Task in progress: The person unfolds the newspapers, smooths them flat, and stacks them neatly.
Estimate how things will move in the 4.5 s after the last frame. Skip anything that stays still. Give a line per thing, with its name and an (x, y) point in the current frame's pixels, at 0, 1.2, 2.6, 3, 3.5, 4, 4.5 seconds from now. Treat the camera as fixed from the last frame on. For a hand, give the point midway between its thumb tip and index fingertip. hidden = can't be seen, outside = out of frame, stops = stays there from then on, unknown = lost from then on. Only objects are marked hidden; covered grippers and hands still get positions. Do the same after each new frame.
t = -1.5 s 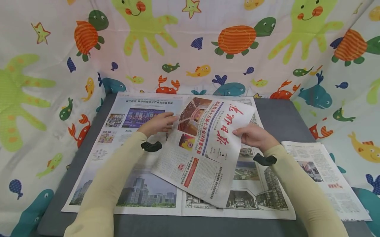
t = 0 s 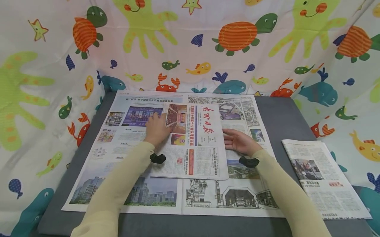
newspaper with red masthead and orange-red page: (191, 140) (191, 138) (173, 133) (172, 132) (179, 134) stops
left hand: (174, 121) (221, 153) (133, 112) (126, 110) (125, 125) (116, 134) (119, 138)
right hand: (224, 130) (225, 129) (220, 134) (219, 135) (241, 138) (245, 139) (246, 140)

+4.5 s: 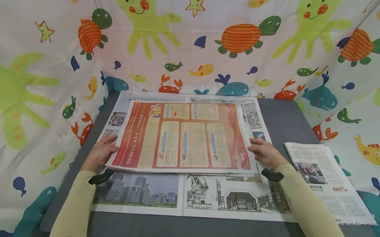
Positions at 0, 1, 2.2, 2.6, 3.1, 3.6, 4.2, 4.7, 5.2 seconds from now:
newspaper with red masthead and orange-red page: (181, 136) (185, 141) (188, 153) (188, 153) (186, 155) (197, 143) (200, 139) (200, 144) (200, 144)
left hand: (121, 139) (129, 123) (181, 118) (178, 113) (177, 115) (169, 110) (168, 125) (167, 131) unknown
right hand: (247, 143) (246, 132) (249, 133) (250, 132) (252, 125) unknown

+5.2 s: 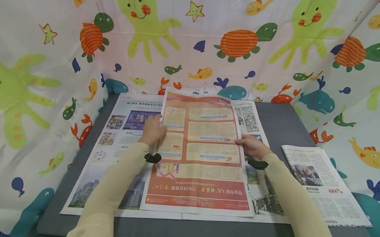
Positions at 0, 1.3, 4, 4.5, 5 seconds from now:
newspaper with red masthead and orange-red page: (199, 146) (198, 145) (188, 154) stops
right hand: (233, 137) (240, 131) (265, 139) (278, 128) (272, 114)

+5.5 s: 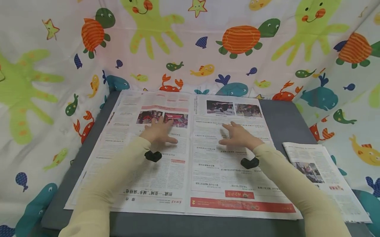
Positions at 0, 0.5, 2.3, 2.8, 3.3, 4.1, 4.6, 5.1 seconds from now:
newspaper with red masthead and orange-red page: (190, 149) (186, 148) (188, 148) (185, 173) stops
newspaper with black headlines and flower photos: (325, 180) (325, 180) (325, 180) (317, 175) (320, 173) (191, 126) (188, 140) (190, 139)
left hand: (176, 130) (171, 135) (135, 132) stops
right hand: (223, 132) (212, 140) (254, 136) (294, 163) (303, 151) (211, 103) (210, 123) (213, 119)

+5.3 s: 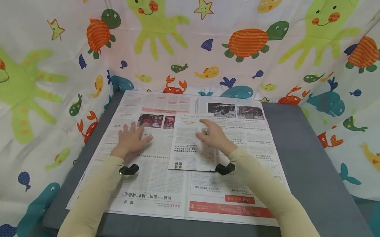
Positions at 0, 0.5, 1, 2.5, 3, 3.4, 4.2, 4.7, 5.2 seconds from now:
newspaper with black headlines and flower photos: (193, 141) (194, 141) (194, 141) (216, 140) (215, 143) stops
right hand: (199, 127) (172, 155) (172, 155) (248, 146) (265, 154) (252, 141) (205, 145) (202, 142) (206, 151)

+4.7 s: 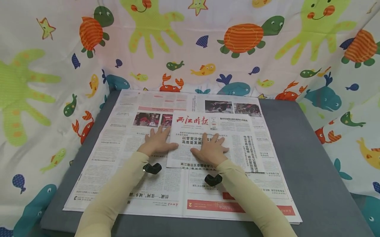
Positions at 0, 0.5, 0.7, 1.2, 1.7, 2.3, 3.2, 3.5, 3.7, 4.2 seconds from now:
right hand: (199, 140) (203, 149) (208, 151) (212, 144) (210, 145) (175, 150) (176, 152) (178, 149) (181, 145) (207, 125)

